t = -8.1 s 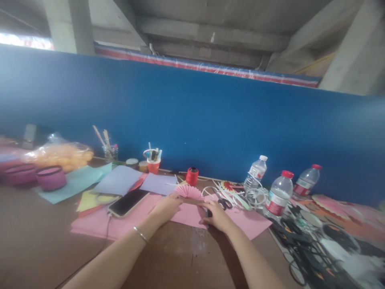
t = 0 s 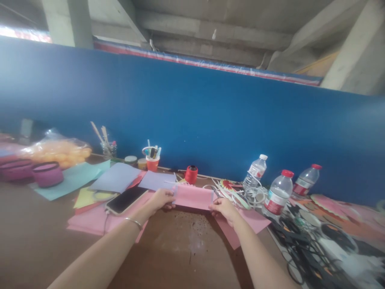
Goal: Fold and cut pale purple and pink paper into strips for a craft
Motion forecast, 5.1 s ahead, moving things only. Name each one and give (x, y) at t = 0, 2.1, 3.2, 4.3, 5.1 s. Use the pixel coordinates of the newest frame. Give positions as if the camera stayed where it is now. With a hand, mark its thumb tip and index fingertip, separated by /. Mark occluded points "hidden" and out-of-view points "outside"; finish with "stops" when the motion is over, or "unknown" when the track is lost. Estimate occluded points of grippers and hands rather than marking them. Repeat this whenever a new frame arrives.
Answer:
layered pink and pale purple paper: (194, 197) (192, 217) (191, 215) (190, 207) (189, 208)
left hand: (177, 197)/(177, 196) (188, 220)/(190, 214) (177, 216)/(182, 202) (175, 199)/(174, 196) (177, 196)/(173, 202)
right hand: (208, 205)/(207, 204) (194, 210)/(189, 208) (199, 215)/(204, 201) (208, 210)/(208, 208) (207, 209)/(204, 205)

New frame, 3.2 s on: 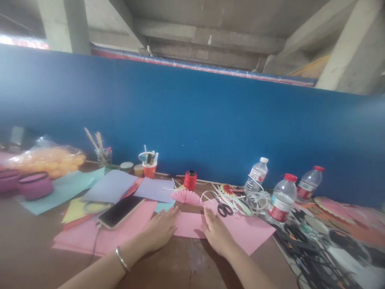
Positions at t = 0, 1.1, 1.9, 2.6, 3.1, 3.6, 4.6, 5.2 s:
layered pink and pale purple paper: (190, 225) (189, 217) (188, 218) (192, 245) (186, 246) (186, 242) (189, 235) (188, 222)
left hand: (176, 227)/(180, 211) (173, 208)/(172, 205) (175, 205)/(171, 212) (179, 229)/(182, 233) (178, 230)/(181, 234) (177, 229)/(179, 230) unknown
right hand: (199, 225)/(205, 208) (208, 219)/(208, 217) (207, 218)/(204, 214) (197, 232)/(194, 236) (193, 236)/(193, 242) (202, 235)/(199, 239) (207, 223)/(207, 229) (210, 213)/(211, 216)

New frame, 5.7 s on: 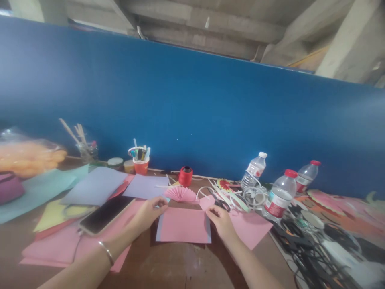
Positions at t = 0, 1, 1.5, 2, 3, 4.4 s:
layered pink and pale purple paper: (184, 225) (185, 227) (184, 243) (185, 232) (178, 232) (179, 229)
left hand: (168, 206)/(166, 208) (167, 216)/(170, 217) (175, 234)/(178, 238) (173, 223)/(173, 223) (165, 229)/(173, 231) (175, 226)/(177, 228)
right hand: (206, 211)/(208, 216) (208, 222)/(203, 212) (190, 233)/(184, 229) (194, 227)/(193, 216) (185, 235)/(176, 230) (183, 235)/(177, 232)

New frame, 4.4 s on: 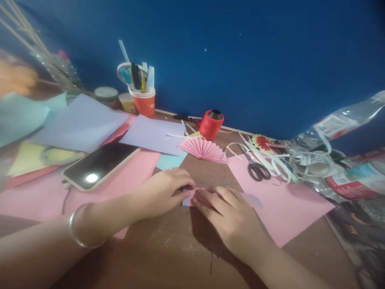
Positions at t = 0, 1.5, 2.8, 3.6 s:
layered pink and pale purple paper: (199, 197) (198, 197) (216, 193) (215, 192)
left hand: (191, 191)/(194, 193) (182, 199)/(181, 206) (182, 196)/(192, 195) (183, 196)/(192, 196)
right hand: (206, 209)/(194, 199) (210, 209)/(200, 202) (245, 190)/(237, 193) (249, 185)/(237, 192)

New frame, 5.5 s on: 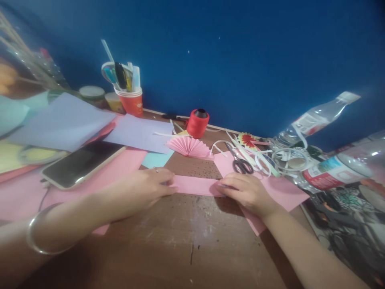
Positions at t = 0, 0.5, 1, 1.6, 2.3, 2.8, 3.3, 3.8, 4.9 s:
right hand: (224, 189)/(218, 190) (223, 180)/(218, 183) (224, 186)/(213, 186) (217, 186)/(222, 193) (218, 192)/(221, 194) (219, 193)/(219, 195) (222, 195)/(210, 191) (224, 195)/(211, 192) (213, 200)/(203, 192)

